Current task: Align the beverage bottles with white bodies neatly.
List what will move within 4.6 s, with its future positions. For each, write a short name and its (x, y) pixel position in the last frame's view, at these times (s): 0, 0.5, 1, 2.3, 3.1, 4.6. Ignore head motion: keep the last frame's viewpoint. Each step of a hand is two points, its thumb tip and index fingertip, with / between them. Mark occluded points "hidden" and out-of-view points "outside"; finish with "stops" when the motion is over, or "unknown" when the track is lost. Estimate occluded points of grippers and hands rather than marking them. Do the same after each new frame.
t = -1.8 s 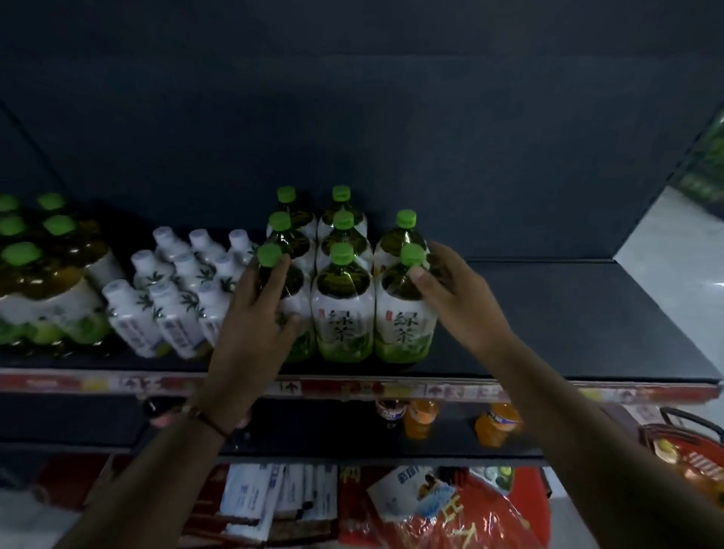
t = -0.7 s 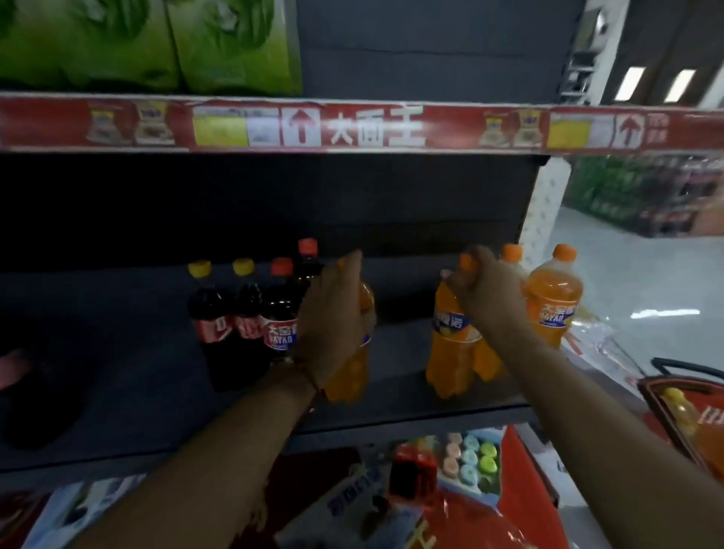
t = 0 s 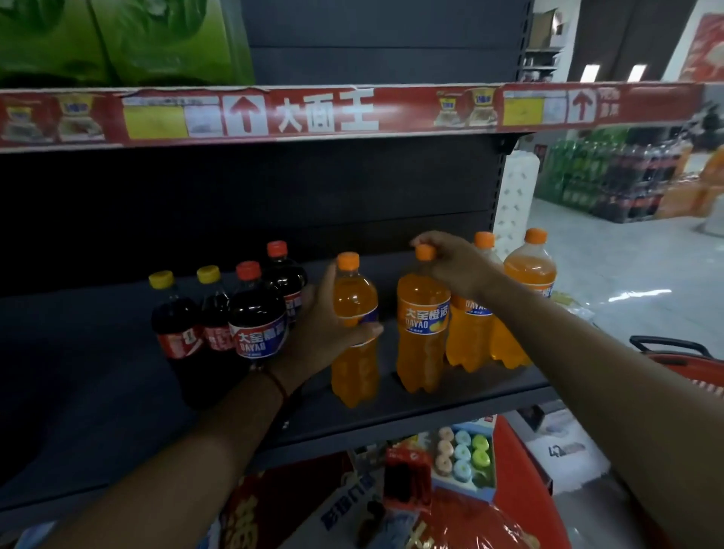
orange soda bottle: (354, 332) (376, 327) (385, 321) (392, 326) (392, 326) (387, 318)
orange soda bottle: (423, 321) (428, 322) (437, 313) (440, 316) (439, 313) (428, 303)
left hand: (381, 325)/(341, 260) (401, 338)/(365, 282) (416, 343)/(374, 299) (457, 297)/(449, 228) (454, 295)/(451, 226) (400, 361)/(387, 332)
right hand: (416, 266)/(409, 241) (421, 271)/(414, 237) (430, 263)/(425, 231) (477, 252)/(485, 247) (517, 252)/(522, 254) (482, 254)/(476, 231)

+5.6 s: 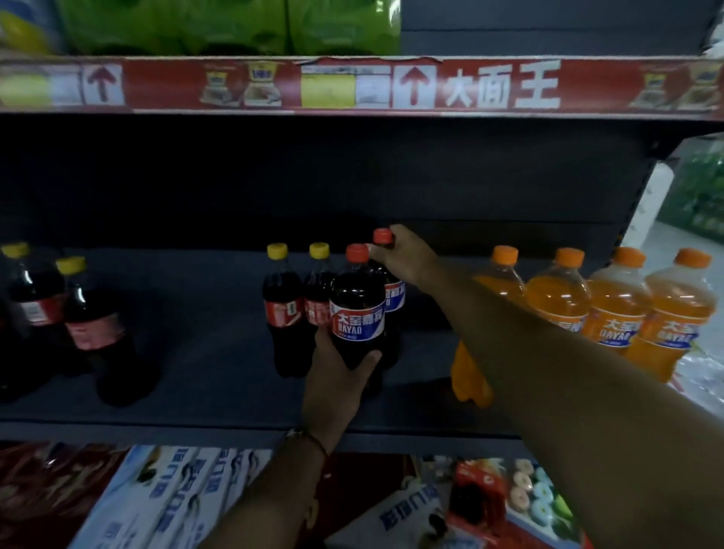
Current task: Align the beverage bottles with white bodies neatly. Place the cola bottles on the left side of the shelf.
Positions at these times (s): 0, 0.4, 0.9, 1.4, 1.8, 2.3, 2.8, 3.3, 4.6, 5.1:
red-capped Dayao cola bottle: (358, 319) (360, 322) (380, 321) (373, 325) stops
red-capped Dayao cola bottle: (387, 294) (429, 325) stops
yellow-capped cola bottle: (284, 310) (284, 310) (284, 310) (284, 310) (272, 322) (270, 325) (279, 328) (285, 329) (250, 330) (250, 330)
yellow-capped cola bottle: (319, 309) (319, 309) (319, 309) (319, 309) (314, 318) (313, 325) (320, 331) (321, 330) hidden (260, 329)
yellow-capped cola bottle: (97, 332) (97, 332) (97, 332) (97, 332) (97, 332) (97, 332) (97, 332) (97, 332) (101, 327) (162, 334)
yellow-capped cola bottle: (40, 309) (40, 309) (40, 309) (40, 309) (40, 309) (40, 309) (40, 309) (40, 309) (44, 309) (101, 320)
left hand: (382, 352)/(338, 314) (381, 355)/(351, 325) (399, 360)/(364, 335) (281, 334)/(263, 320) (285, 366)/(281, 338) (276, 378)/(276, 349) (292, 377)/(283, 345) (305, 379)/(288, 356) (66, 338)/(40, 336) (118, 365)/(114, 339)
right hand: (367, 245)/(378, 244) (411, 265)/(428, 256) (423, 262)/(435, 246) (287, 264)/(303, 231) (313, 285)/(292, 264) (299, 280)/(306, 260) (311, 279)/(322, 250) (318, 280)/(322, 243) (60, 281)/(87, 269) (133, 290)/(143, 281)

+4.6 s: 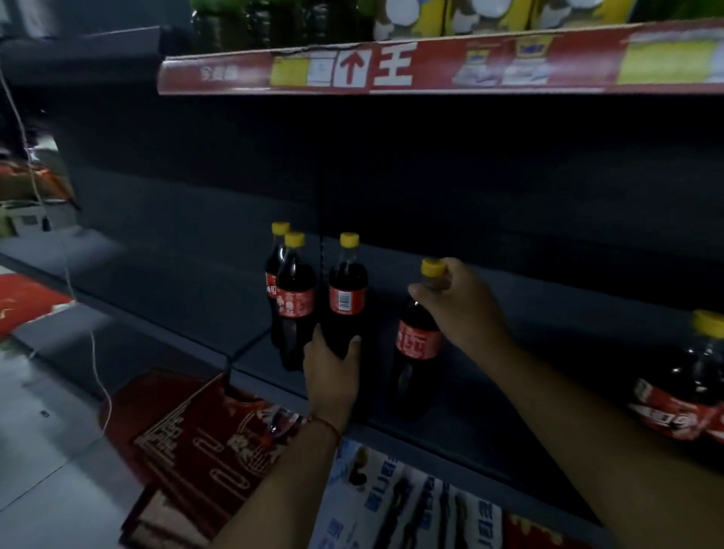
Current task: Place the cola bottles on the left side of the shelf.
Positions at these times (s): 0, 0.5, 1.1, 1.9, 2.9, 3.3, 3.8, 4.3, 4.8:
yellow-capped cola bottle: (420, 336) (501, 366) (583, 388) (606, 391) (600, 386) (607, 389) (597, 386) stops
yellow-capped cola bottle: (347, 300) (400, 324) (495, 358) (523, 365) (529, 361) (531, 362) (534, 362) stops
yellow-capped cola bottle: (295, 301) (295, 301) (295, 301) (295, 301) (295, 301) (295, 301) (295, 301) (294, 299) (352, 317)
yellow-capped cola bottle: (277, 283) (277, 283) (277, 283) (277, 283) (277, 283) (277, 283) (277, 283) (277, 283) (304, 295)
left hand: (360, 332)/(327, 322) (407, 375)/(396, 345) (516, 430)/(486, 383) (519, 434)/(515, 394) (535, 423)/(521, 375) (529, 421)/(524, 378) (524, 409)/(512, 361) (230, 255)/(248, 265) (279, 269)/(318, 281)
right hand: (411, 283)/(424, 273) (493, 311)/(497, 301) (576, 322)/(574, 303) (612, 333)/(592, 297) (660, 382)/(622, 312) (612, 363)/(603, 294) (590, 341)/(596, 265) (252, 255)/(294, 223) (331, 275)/(339, 268)

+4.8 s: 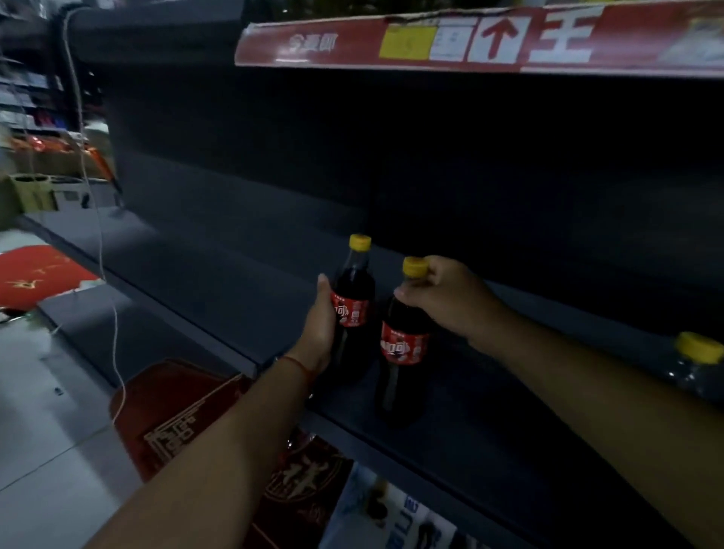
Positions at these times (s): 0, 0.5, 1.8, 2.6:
yellow-capped cola bottle: (405, 340) (552, 401) (574, 407) (584, 407)
yellow-capped cola bottle: (352, 308) (481, 369) (518, 384) (528, 388)
left hand: (326, 275)/(366, 292) (490, 388)/(476, 369) (520, 385)/(553, 278) (566, 397)/(600, 300)
right hand: (393, 290)/(401, 283) (560, 350)/(550, 319) (581, 390)/(581, 292) (649, 402)/(652, 298)

